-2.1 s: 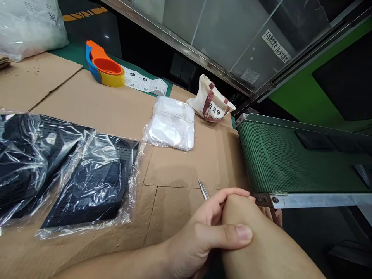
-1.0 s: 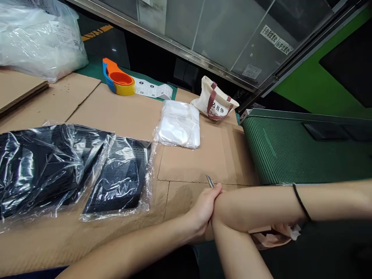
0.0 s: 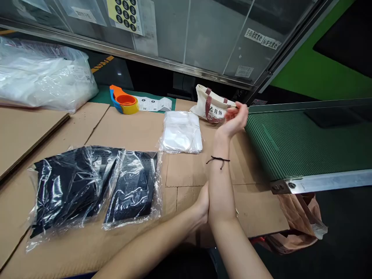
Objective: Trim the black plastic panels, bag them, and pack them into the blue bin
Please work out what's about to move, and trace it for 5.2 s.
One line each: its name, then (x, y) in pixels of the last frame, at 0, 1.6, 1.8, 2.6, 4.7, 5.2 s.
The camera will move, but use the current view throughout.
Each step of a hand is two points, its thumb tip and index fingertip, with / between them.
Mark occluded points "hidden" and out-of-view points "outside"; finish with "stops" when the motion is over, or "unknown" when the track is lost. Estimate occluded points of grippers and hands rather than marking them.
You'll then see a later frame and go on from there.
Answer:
right hand: (231, 99)/(222, 102) (199, 183)/(199, 180) stops

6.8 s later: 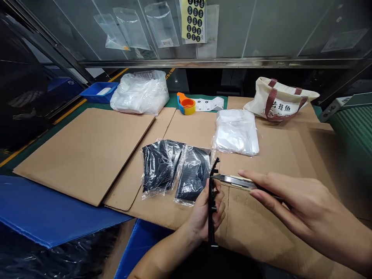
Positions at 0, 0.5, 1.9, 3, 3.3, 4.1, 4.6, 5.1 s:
black plastic panel: (212, 203) (212, 208) (216, 208) (241, 195) (248, 205) (256, 200) (259, 199) (245, 193)
silver utility knife: (247, 184) (244, 185) (247, 194) hidden hidden hidden hidden hidden
left hand: (209, 181)/(217, 191) (210, 182)/(218, 195) (214, 183)/(223, 198) (215, 201)/(219, 186) (204, 187)/(214, 192) (208, 176)/(225, 179) (214, 174)/(222, 186) (206, 172)/(208, 173)
right hand: (257, 194)/(240, 177) (261, 198)/(244, 174) (266, 211)/(245, 181) (295, 200)/(272, 193) (295, 197)/(282, 191) (314, 201)/(285, 186) (317, 201)/(288, 186) (304, 194)/(276, 186)

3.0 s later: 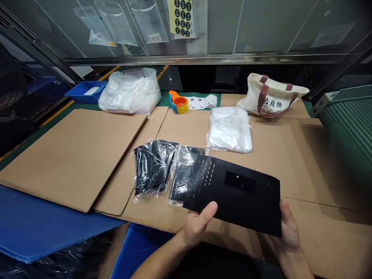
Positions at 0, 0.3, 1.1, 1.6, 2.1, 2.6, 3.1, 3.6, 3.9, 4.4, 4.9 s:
black plastic panel: (234, 194) (240, 203) (248, 199) (251, 197) (238, 192) (225, 194) (236, 180) (239, 178) (241, 186) (314, 177) (307, 171)
left hand: (207, 202)/(212, 186) (195, 188)/(206, 192) (198, 177)/(217, 179) (205, 175)/(215, 186) (198, 172)/(200, 172) (188, 178)/(190, 159) (202, 185)/(191, 161) (211, 189)/(196, 163) (211, 183)/(204, 155) (245, 124)/(258, 122) (227, 132)/(225, 132)
right hand: (286, 197)/(265, 190) (287, 194)/(274, 187) (305, 197)/(277, 183) (308, 196)/(280, 182) (295, 190)/(268, 183) (254, 204)/(255, 189) (257, 197)/(296, 177) (259, 191)/(284, 171) (259, 199)/(258, 190) (315, 203)/(311, 201) (315, 202)/(307, 198)

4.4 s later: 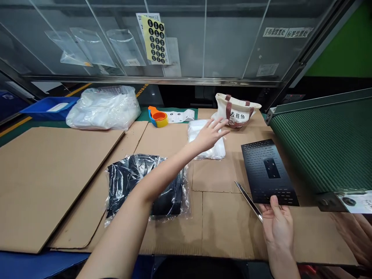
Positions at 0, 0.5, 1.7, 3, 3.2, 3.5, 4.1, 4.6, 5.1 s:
black plastic panel: (269, 173) (264, 168) (233, 163) (213, 175) (214, 176) (217, 177) (218, 179) (206, 184) (235, 163)
clear plastic bag: (206, 141) (207, 140) (204, 141) (195, 156) (194, 161) (194, 162) (198, 162) (195, 166) (233, 166)
left hand: (215, 135)/(225, 132) (203, 142)/(201, 142) (202, 153)/(197, 155) (199, 143)/(198, 147) (195, 148)/(197, 146) (203, 147)/(207, 146) (215, 157)/(221, 156) (221, 172)/(225, 172) (225, 199)/(231, 195)
right hand: (271, 194)/(270, 194) (270, 193)/(267, 191) (238, 184)/(238, 191) (232, 189)/(228, 188) (231, 189)/(227, 186) (228, 191)/(227, 188) (228, 196)/(229, 194) (223, 196)/(222, 194) (228, 184)/(226, 191)

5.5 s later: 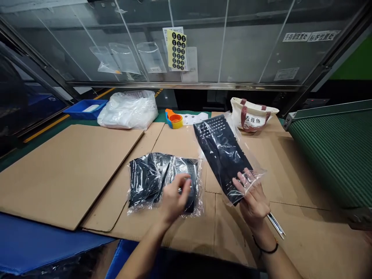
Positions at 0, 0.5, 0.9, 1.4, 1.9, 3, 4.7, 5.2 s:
black plastic panel: (224, 157) (223, 169) (221, 174) (214, 178) (175, 194) (148, 176) hidden hidden
clear plastic bag: (228, 159) (226, 170) (223, 174) (217, 178) (180, 193) (151, 177) hidden hidden
stack of bagged black panels: (148, 180) (151, 177) (148, 177) (142, 180) (143, 194) (143, 194) hidden hidden
left hand: (187, 181)/(188, 178) (157, 169)/(140, 164) (160, 173)/(149, 160) (169, 175)/(162, 159) (187, 173)/(193, 170) (144, 169)/(142, 172) unknown
right hand: (241, 190)/(231, 182) (243, 198)/(238, 190) (241, 200)/(235, 194) (234, 202)/(226, 196) (211, 214)/(200, 205) (216, 211)/(212, 209) outside unknown

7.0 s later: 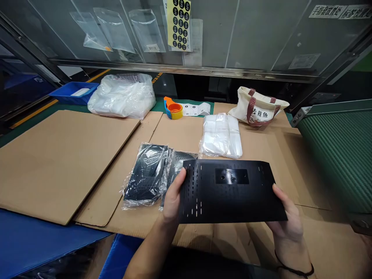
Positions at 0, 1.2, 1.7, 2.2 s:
left hand: (188, 169)/(202, 171) (196, 176)/(203, 180) (195, 177)/(205, 180) (195, 178)/(206, 179)
right hand: (273, 185)/(261, 182) (212, 227)/(205, 199) (218, 239)/(228, 220) (217, 259)/(230, 246)

